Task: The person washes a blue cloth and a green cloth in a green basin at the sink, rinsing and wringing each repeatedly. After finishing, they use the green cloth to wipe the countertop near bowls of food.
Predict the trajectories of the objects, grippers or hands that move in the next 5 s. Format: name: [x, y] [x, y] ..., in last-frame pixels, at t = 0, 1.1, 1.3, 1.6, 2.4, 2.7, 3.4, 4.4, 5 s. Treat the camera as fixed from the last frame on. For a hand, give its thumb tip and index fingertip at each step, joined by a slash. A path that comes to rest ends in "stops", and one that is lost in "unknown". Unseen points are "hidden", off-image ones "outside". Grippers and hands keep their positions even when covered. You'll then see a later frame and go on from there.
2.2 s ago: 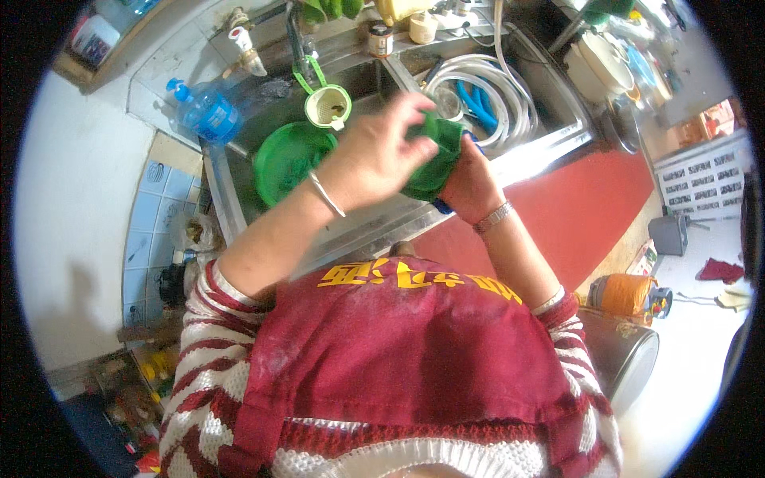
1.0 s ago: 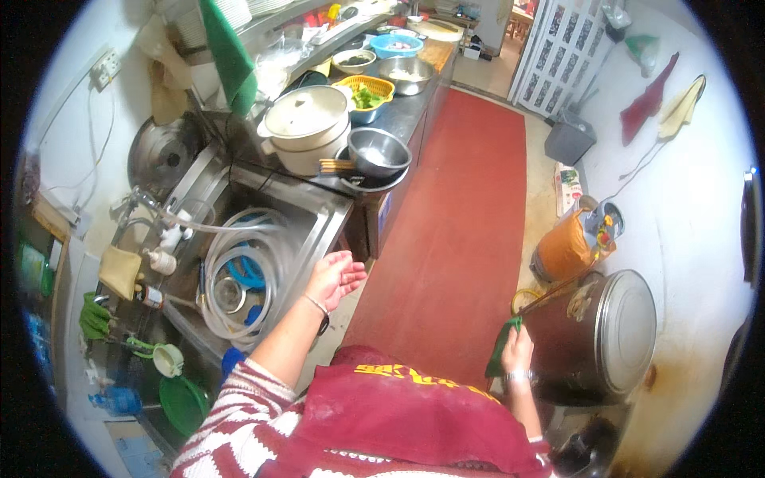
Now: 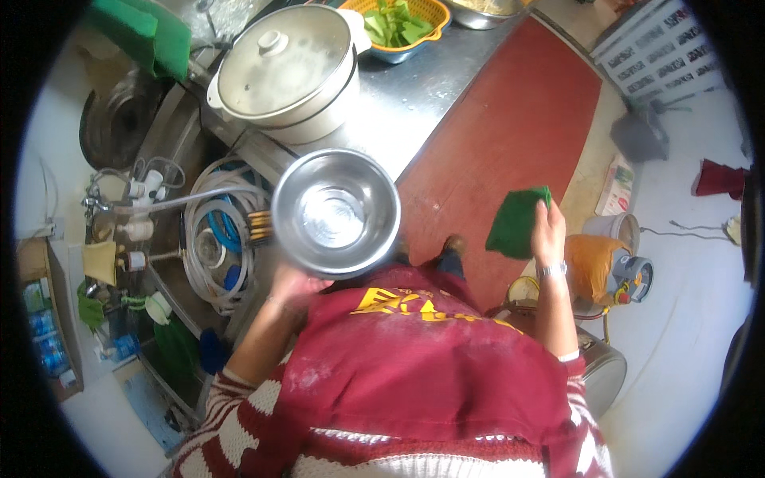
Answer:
dark green cloth: [516, 223] [608, 192] [615, 192] [631, 160] [628, 105] [612, 94] [483, 221] [223, 323] [290, 277]
stack of steel bowls with chopsticks: [336, 215] [559, 67] [584, 30] outside outside stops
left hand: [315, 248]/[324, 248] [512, 94]/[507, 94] [551, 45]/[548, 46] [547, 2]/[545, 2] outside [553, 69]/[546, 71] [488, 325]/[483, 322] [217, 363]/[209, 346] [99, 300]/[107, 296]
right hand: [543, 201]/[537, 199] [626, 178]/[619, 180] [632, 183]/[627, 185] [645, 156]/[641, 159] [638, 97]/[635, 100] [612, 79]/[607, 79] [460, 199]/[456, 213] [230, 340]/[218, 339] [261, 263]/[262, 256]

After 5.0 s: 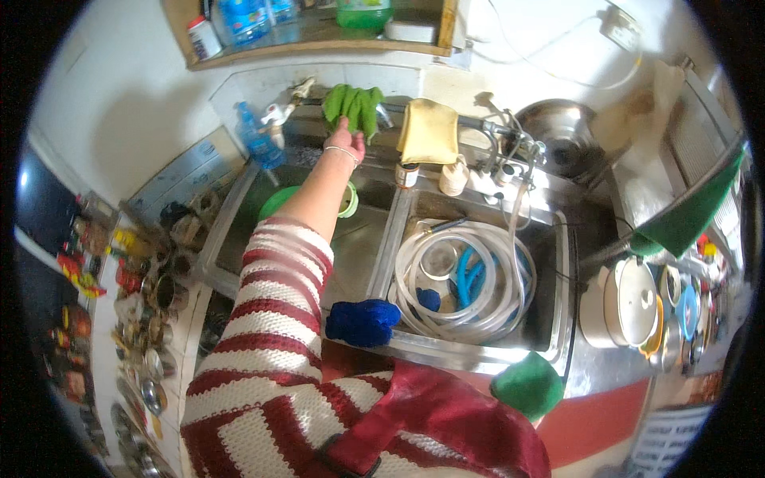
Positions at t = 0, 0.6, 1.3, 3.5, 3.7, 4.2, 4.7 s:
dark green cloth: [527, 386] [512, 445] outside hidden hidden hidden [659, 416]
light green cloth: [353, 108] [413, 75] [643, 392] [662, 344] [661, 334] [657, 324] [647, 334]
steel bowl of bean sprouts: [669, 344] [669, 344] [669, 344] [660, 405] [659, 408] [659, 404] [664, 376]
left hand: [344, 117]/[350, 128] [394, 46]/[385, 36] [665, 362]/[664, 359] [664, 340]/[667, 324] [664, 327]/[665, 310] [660, 315]/[659, 297] [646, 325]/[643, 308]
right hand: [527, 360]/[519, 352] [526, 442]/[521, 431] outside [649, 436]/[647, 436] [647, 438]/[646, 439] [651, 433]/[648, 436] [663, 404]/[659, 406]

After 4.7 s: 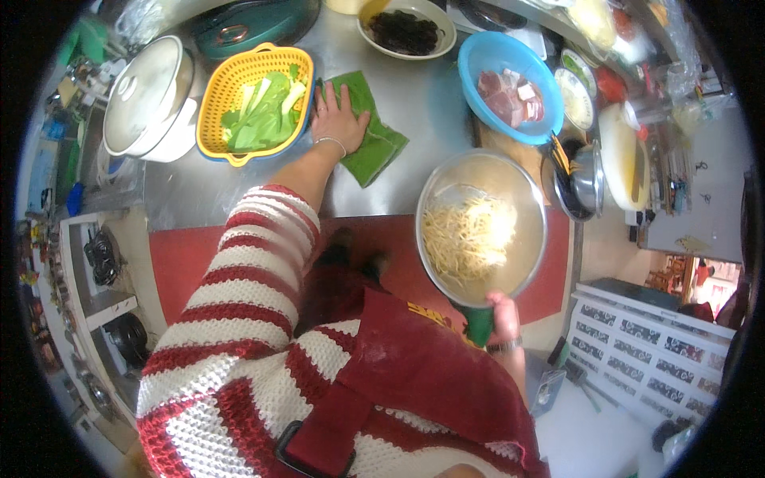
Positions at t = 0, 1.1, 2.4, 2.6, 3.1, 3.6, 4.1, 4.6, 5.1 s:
dark green cloth: [477, 323] [328, 167] [500, 322] [484, 297] [460, 320] [453, 338] [423, 330] [368, 316] [378, 332]
light green cloth: [361, 129] [349, 168] [352, 57] [330, 81] [262, 125] [234, 171] [210, 221] [185, 234] [126, 209]
steel bowl of bean sprouts: [480, 228] [422, 155] stops
yellow colander basket of greens with blue base: [256, 104] [245, 111] [489, 173] [458, 154] [430, 193] [432, 233] [343, 254] [264, 234] [284, 265]
left hand: [366, 113]/[342, 86] [361, 177]/[356, 154] [366, 45]/[346, 23] [347, 72]/[324, 48] [272, 114]/[245, 97] unknown
right hand: [485, 295]/[477, 296] [308, 121]/[321, 134] [512, 281]/[503, 270] [501, 258]/[490, 246] [474, 286]/[473, 268] [467, 315]/[468, 298] [428, 303]/[418, 281] [364, 288]/[363, 273] [380, 313]/[376, 292]

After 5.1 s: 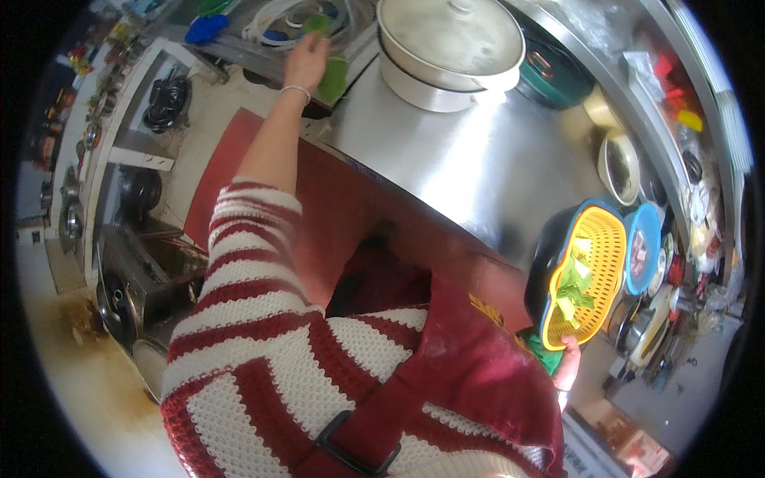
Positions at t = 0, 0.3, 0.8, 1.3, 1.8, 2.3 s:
dark green cloth: [541, 349] [542, 362] [527, 377] [508, 412] [468, 409] [482, 424]
light green cloth: [326, 66] [367, 80] [452, 196] [520, 262] [380, 164] [545, 233]
yellow colander basket of greens with blue base: [580, 276] [581, 294] [572, 322] [558, 373] [529, 375] [530, 404]
left hand: [321, 40]/[317, 34] [380, 105]/[376, 91] [455, 240]/[456, 216] [494, 277]/[501, 273] [357, 175]/[371, 175] [523, 232]/[530, 229]
right hand: [562, 336]/[553, 319] [562, 348]/[553, 335] [548, 366]/[539, 358] [529, 408]/[523, 399] [494, 402]/[485, 393] [506, 422]/[501, 414]

